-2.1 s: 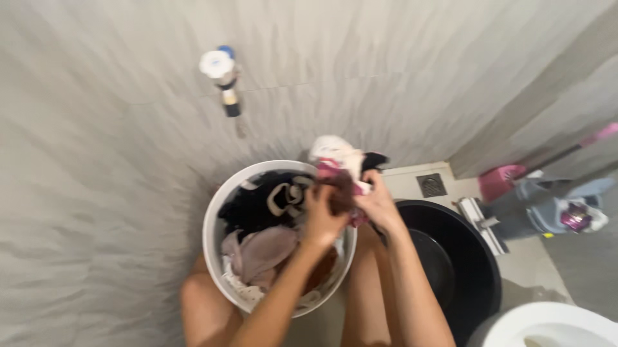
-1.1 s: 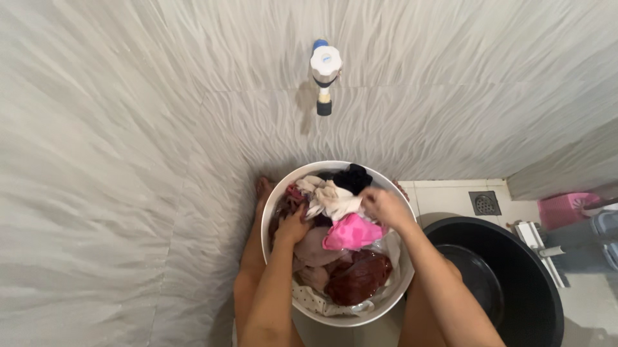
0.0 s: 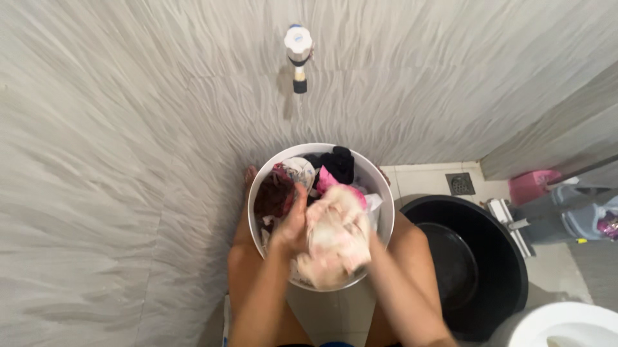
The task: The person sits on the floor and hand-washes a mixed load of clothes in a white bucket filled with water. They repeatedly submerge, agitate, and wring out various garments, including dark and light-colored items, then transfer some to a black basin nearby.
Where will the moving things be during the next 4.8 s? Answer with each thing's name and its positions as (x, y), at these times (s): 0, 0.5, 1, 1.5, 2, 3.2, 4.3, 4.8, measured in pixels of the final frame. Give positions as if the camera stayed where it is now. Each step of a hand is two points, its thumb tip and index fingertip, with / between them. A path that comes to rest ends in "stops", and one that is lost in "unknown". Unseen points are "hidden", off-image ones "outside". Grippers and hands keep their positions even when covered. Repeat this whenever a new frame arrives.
bright pink garment: (333, 184) (333, 184) (333, 184) (331, 188) (329, 200) (331, 241) (308, 257) (329, 208)
beige garment: (335, 236) (339, 240) (298, 179) (283, 198) stops
left hand: (298, 190)/(328, 202) (312, 217)/(314, 229) (294, 194)/(290, 191) (323, 209)/(313, 194) (302, 182)/(296, 176) (313, 242)/(311, 220) (292, 273)/(289, 256) (298, 168)/(301, 159)
right hand: (343, 191)/(337, 193) (362, 194)/(357, 198) (340, 184)/(332, 173) (340, 183)/(338, 180) (353, 171)/(356, 159) (356, 219)/(344, 211) (354, 254)/(361, 241) (352, 194)/(341, 186)

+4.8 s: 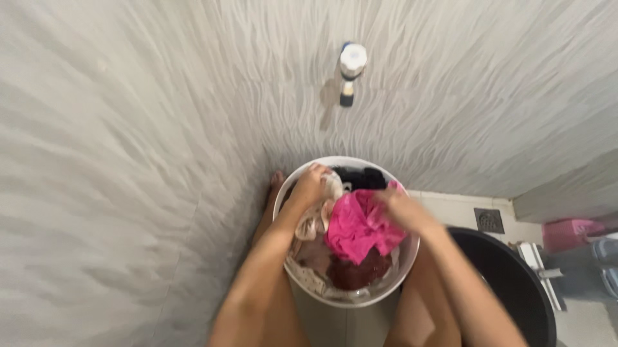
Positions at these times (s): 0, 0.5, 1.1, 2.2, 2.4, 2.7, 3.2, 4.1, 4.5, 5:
bright pink garment: (363, 224) (377, 213) (381, 208) stops
white garment with blue print: (331, 183) (339, 185) (350, 187) (356, 242) (359, 250) (369, 241) (350, 254) (356, 249) (369, 241) (345, 257)
left hand: (328, 180)/(333, 172) (326, 174)/(318, 172) (341, 179)/(340, 178) (318, 204)/(315, 193) (346, 251)/(352, 226) (341, 231)/(337, 223) (333, 254)/(325, 245) (323, 250)/(334, 238) (350, 263)/(353, 259) (345, 272)/(340, 257)
right hand: (380, 214)/(369, 204) (345, 230)/(340, 212) (351, 200)/(349, 178) (360, 261)/(375, 245) (373, 247)/(372, 242) (393, 224)/(389, 220) (371, 244)/(380, 241) (392, 223)/(374, 225) (383, 204)/(373, 206) (350, 253)/(350, 249)

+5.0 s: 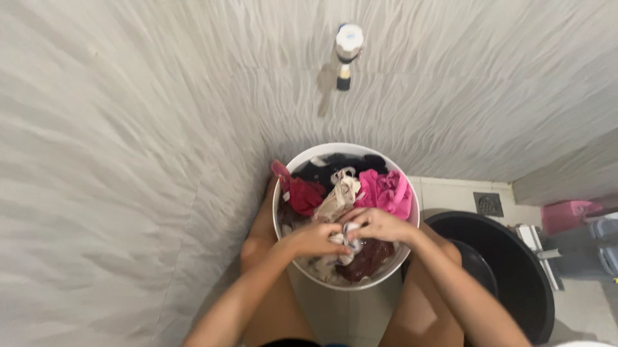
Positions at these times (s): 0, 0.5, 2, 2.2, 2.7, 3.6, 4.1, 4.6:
white garment with blue print: (346, 241) (346, 216) (346, 216) (340, 212) (336, 215) (332, 222) (338, 217) (336, 213)
rust-brown garment: (368, 259) (368, 259) (368, 259) (368, 259) (360, 172) (376, 188) stops
white tap knob: (350, 38) (357, 22) (349, 41) stops
left hand: (346, 256)/(341, 242) (345, 99)/(328, 66) (338, 247)/(337, 215) (329, 229)/(328, 211) (328, 215)/(330, 206) (327, 238)/(327, 229) (322, 216)/(333, 214) (339, 216)/(347, 218)
right hand: (350, 237)/(351, 234) (339, 58)/(370, 27) (357, 251)/(352, 209) (353, 233)/(349, 207) (371, 184)/(368, 174) (344, 266)/(346, 248) (340, 224)/(342, 215) (330, 207)/(333, 207)

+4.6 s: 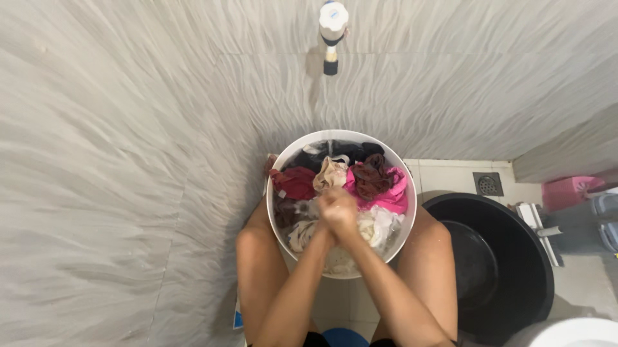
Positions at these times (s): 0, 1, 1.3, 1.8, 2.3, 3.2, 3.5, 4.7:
white garment with blue print: (332, 204) (337, 223) (335, 229) (345, 216) (356, 219) (347, 213) (340, 225) (339, 233)
left hand: (336, 206)/(344, 208) (335, 240)/(331, 225) (320, 210)/(316, 207) (338, 211)/(345, 201) (346, 238)/(341, 228) (331, 244)/(315, 222) (333, 249)/(327, 239) (338, 245)/(346, 225)
right hand: (325, 199)/(328, 198) (339, 244)/(344, 227) (349, 228)/(363, 226) (340, 230)/(346, 220) (355, 215)/(359, 181) (336, 247)/(351, 231) (330, 263)/(332, 245) (343, 252)/(342, 233)

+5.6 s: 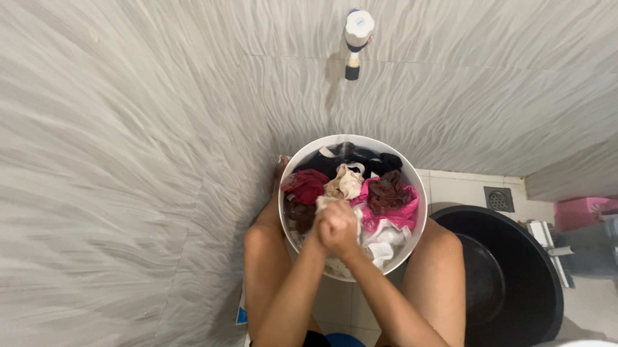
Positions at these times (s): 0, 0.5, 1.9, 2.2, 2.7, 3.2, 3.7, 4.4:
white garment with blue print: (335, 214) (360, 224) (347, 216) (349, 238) (353, 236) (352, 215) (350, 232) (372, 209)
left hand: (339, 193)/(351, 198) (331, 219)/(317, 220) (288, 203)/(294, 186) (325, 234)/(326, 231) (348, 231)/(334, 219) (321, 207)/(324, 211) (348, 263)/(340, 221) (360, 242)/(352, 198)
right hand: (328, 220)/(325, 218) (401, 206)/(397, 202) (403, 219)/(399, 201) (371, 238)/(368, 222) (350, 250)/(348, 235) (377, 216)/(372, 206) (347, 247)/(357, 231) (394, 216)/(379, 189)

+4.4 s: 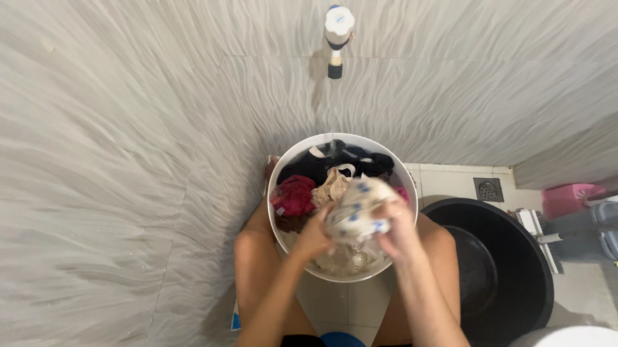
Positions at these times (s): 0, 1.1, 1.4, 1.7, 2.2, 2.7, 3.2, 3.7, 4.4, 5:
white garment with blue print: (357, 210) (326, 227) (323, 249) (321, 253) (409, 202) (439, 251) (449, 241) (457, 212) stops
cream dotted garment: (346, 260) (346, 260) (346, 260) (346, 260) (346, 260) (346, 260) (346, 260) (346, 260) (347, 249) (316, 227)
black plastic basin: (481, 269) (481, 269) (481, 269) (481, 269) (481, 269) (476, 271) (478, 255) (503, 228) (496, 236) (496, 236)
left hand: (347, 243)/(337, 199) (319, 206)/(331, 207) (346, 233)/(351, 240) (338, 247)/(338, 248) (387, 166)/(408, 184) (449, 207)/(451, 218) (456, 213)/(457, 224) (422, 214)/(424, 215) (335, 256)/(326, 244) (291, 177)/(293, 174)
right hand: (378, 216)/(363, 189) (326, 229)/(331, 232) (313, 267)/(321, 268) (312, 281)/(315, 277) (430, 207)/(447, 196) (425, 281)/(437, 267) (430, 299)/(427, 285) (448, 229)/(448, 219) (361, 256)/(365, 242) (337, 222)/(330, 209)

